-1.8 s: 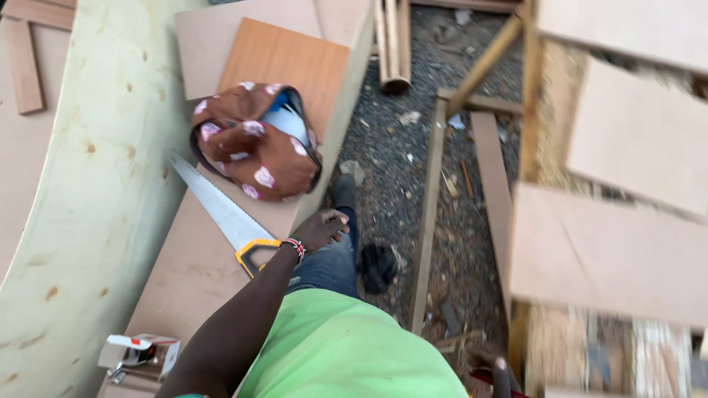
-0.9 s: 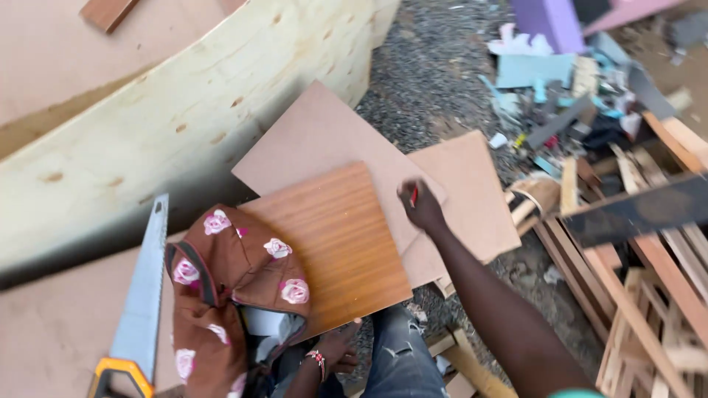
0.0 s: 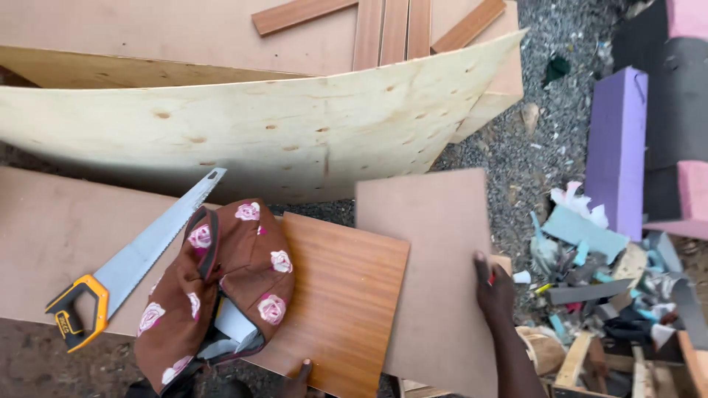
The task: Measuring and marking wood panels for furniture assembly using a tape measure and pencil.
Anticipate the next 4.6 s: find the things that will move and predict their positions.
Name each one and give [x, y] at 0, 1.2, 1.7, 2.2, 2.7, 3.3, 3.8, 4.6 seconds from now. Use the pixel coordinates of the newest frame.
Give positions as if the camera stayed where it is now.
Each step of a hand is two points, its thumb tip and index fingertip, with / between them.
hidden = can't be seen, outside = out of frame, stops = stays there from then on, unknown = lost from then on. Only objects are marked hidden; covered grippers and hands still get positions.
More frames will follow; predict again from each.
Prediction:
red pencil: [491, 279] outside outside outside outside outside outside outside
rectangular pale MDF panel: [431, 276] outside outside outside outside outside outside outside
orange wood-grain board: [326, 301] outside hidden hidden hidden hidden hidden hidden
left hand: [308, 359]/[311, 373] outside outside outside outside outside outside outside
right hand: [479, 254]/[477, 280] outside outside outside outside outside outside outside

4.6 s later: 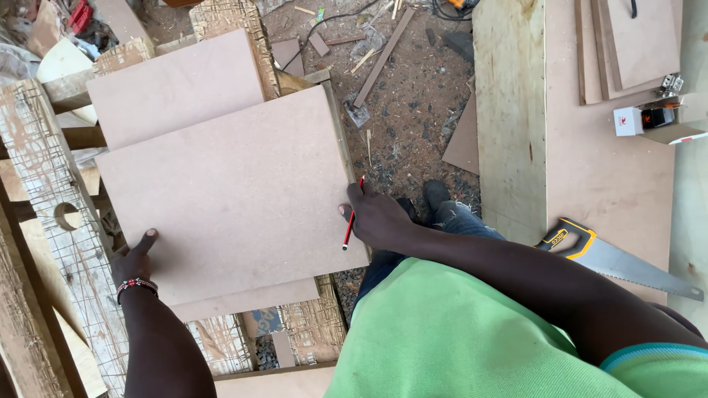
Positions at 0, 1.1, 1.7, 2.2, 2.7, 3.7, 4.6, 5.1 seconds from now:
red pencil: [352, 219] [370, 260] [368, 258] [370, 257] [424, 178] [438, 36] [349, 120] [310, 60]
rectangular pale MDF panel: [232, 199] [226, 194] [230, 194] [222, 195] [218, 184] [252, 196] stops
yellow and black tape measure: hidden hidden hidden hidden hidden [432, 7] [315, 206] [343, 266]
left hand: [154, 227]/[145, 247] [294, 122]/[270, 97] [293, 127]/[268, 101] [322, 110]/[307, 92] [321, 101]/[307, 73] [401, 37]/[379, 37] [349, 176]/[344, 173] [367, 261]/[376, 261]
right hand: [343, 208]/[353, 196] [361, 272]/[360, 240] [359, 275]/[359, 241] [365, 274]/[361, 240] [414, 172]/[415, 160] [440, 56]/[428, 29] [341, 151]/[332, 145] [303, 75]/[301, 68]

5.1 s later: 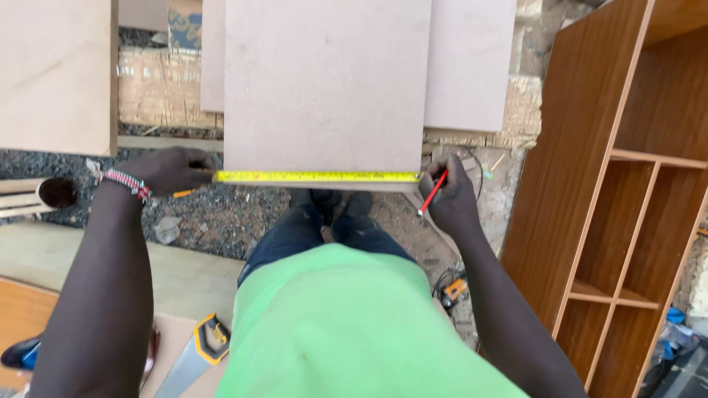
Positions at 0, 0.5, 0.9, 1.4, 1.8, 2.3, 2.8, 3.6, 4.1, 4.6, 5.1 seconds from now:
red pencil: [434, 191] [414, 200] [402, 194] [406, 195] [322, 198] [292, 188] [289, 194] [374, 208] [383, 159] [373, 215] [368, 217]
yellow and black tape measure: [195, 179] [192, 173] [198, 173] [203, 171] [209, 171] [209, 172] [210, 171] [211, 172] [207, 143] [208, 183] [213, 174]
left hand: [213, 178]/[212, 187] [214, 171]/[226, 169] [212, 168]/[228, 165] [213, 168]/[229, 164] [216, 165]/[229, 170] [216, 161]/[213, 176] [215, 160]/[217, 175] [236, 188]/[229, 171] [232, 159]/[225, 141] [235, 179]/[221, 196] [239, 167]/[224, 179]
right hand: [424, 179]/[431, 180] [386, 183]/[377, 180] [372, 187]/[370, 183] [373, 197]/[371, 194] [296, 191]/[293, 185] [269, 184]/[267, 179] [268, 182]/[264, 179] [347, 192]/[337, 198] [350, 157]/[341, 168] [339, 215]/[331, 228] [335, 213]/[325, 228]

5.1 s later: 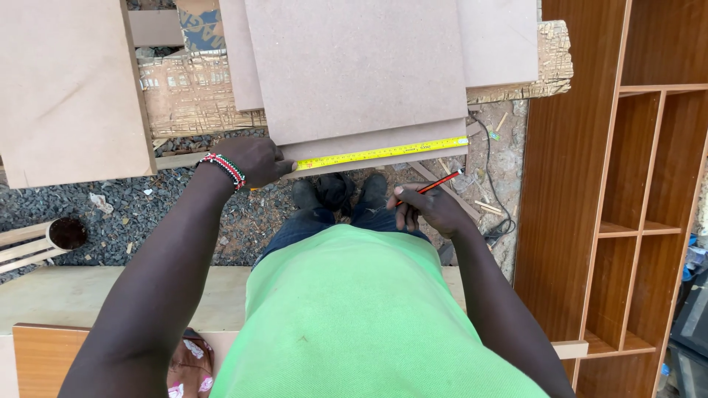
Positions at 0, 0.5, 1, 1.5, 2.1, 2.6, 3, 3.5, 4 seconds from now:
red pencil: [431, 186] [465, 162] [457, 159] [466, 160] [357, 168] [354, 170] [358, 172] [364, 185] [430, 234]
yellow and black tape measure: [268, 172] [265, 169] [265, 168] [266, 168] [257, 176] [259, 176] [260, 176] [252, 175] [152, 134]
left hand: [294, 160]/[278, 176] [286, 159]/[275, 171] [284, 162]/[278, 174] [284, 163]/[279, 172] [279, 161]/[284, 166] [281, 164]/[284, 165] [281, 164]/[284, 169] [278, 165]/[279, 171] [182, 132]/[176, 110]
right hand: [397, 189]/[389, 205] [428, 153]/[425, 146] [423, 156]/[425, 150] [426, 163]/[425, 158] [329, 167]/[328, 164] [328, 166]/[326, 164] [333, 167]/[331, 164] [338, 185]/[336, 188] [396, 231]/[399, 227]

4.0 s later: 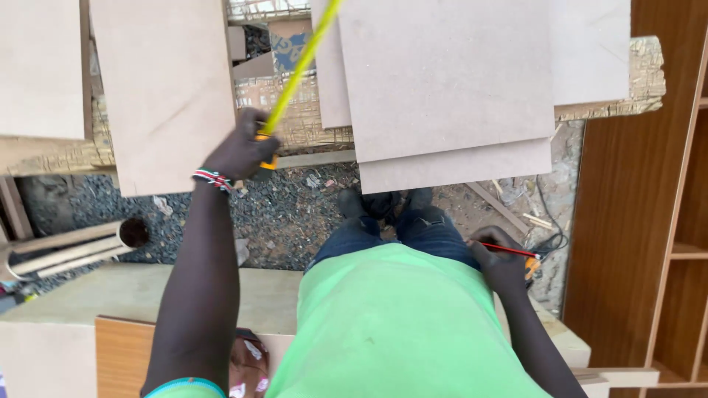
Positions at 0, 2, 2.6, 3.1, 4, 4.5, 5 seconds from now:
red pencil: [504, 249] outside [594, 333] [503, 247] [486, 223] [537, 152] [441, 107]
yellow and black tape measure: [263, 149] hidden [258, 107] stops
metal cabinet hinge: hidden outside [579, 309] [464, 216] [405, 177] [405, 168] [404, 164]
right hand: [468, 244]/[470, 240] outside [588, 317]/[607, 311] [458, 232]/[445, 230] [459, 231]/[459, 241] [500, 153]/[470, 166] [422, 131]/[413, 131]

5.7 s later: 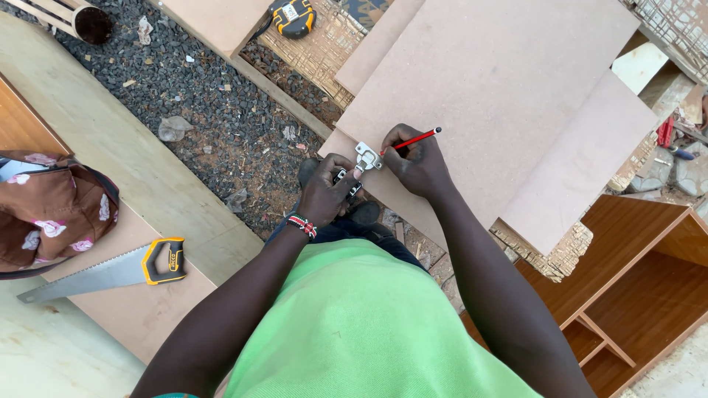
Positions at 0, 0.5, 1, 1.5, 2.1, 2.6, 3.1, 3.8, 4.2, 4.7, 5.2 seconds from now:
red pencil: [412, 140] [404, 132] [414, 165] [386, 170] [385, 168] [477, 185] [478, 238] [470, 232] [467, 228] [524, 217] [504, 209]
metal cabinet hinge: [360, 166] [362, 165] [342, 197] [343, 195] [343, 196] [366, 216] [409, 248] [415, 248] [413, 247] [430, 232] [435, 222]
left hand: [358, 171]/[354, 169] [360, 172]/[355, 171] [336, 202]/[334, 197] [340, 200]/[337, 197] [339, 199]/[337, 197] [366, 228]/[367, 222] [412, 258]/[412, 255] [419, 257]/[418, 258] [417, 256]/[416, 257] [433, 241]/[433, 240] [439, 232]/[440, 229]
right hand: [385, 151]/[381, 149] [378, 142]/[374, 143] [385, 170]/[381, 168] [364, 175]/[362, 176] [363, 172]/[361, 177] [445, 179]/[442, 180] [452, 232]/[449, 234] [446, 230]/[443, 234] [442, 229]/[440, 237] [496, 207]/[490, 209] [476, 204]/[471, 207]

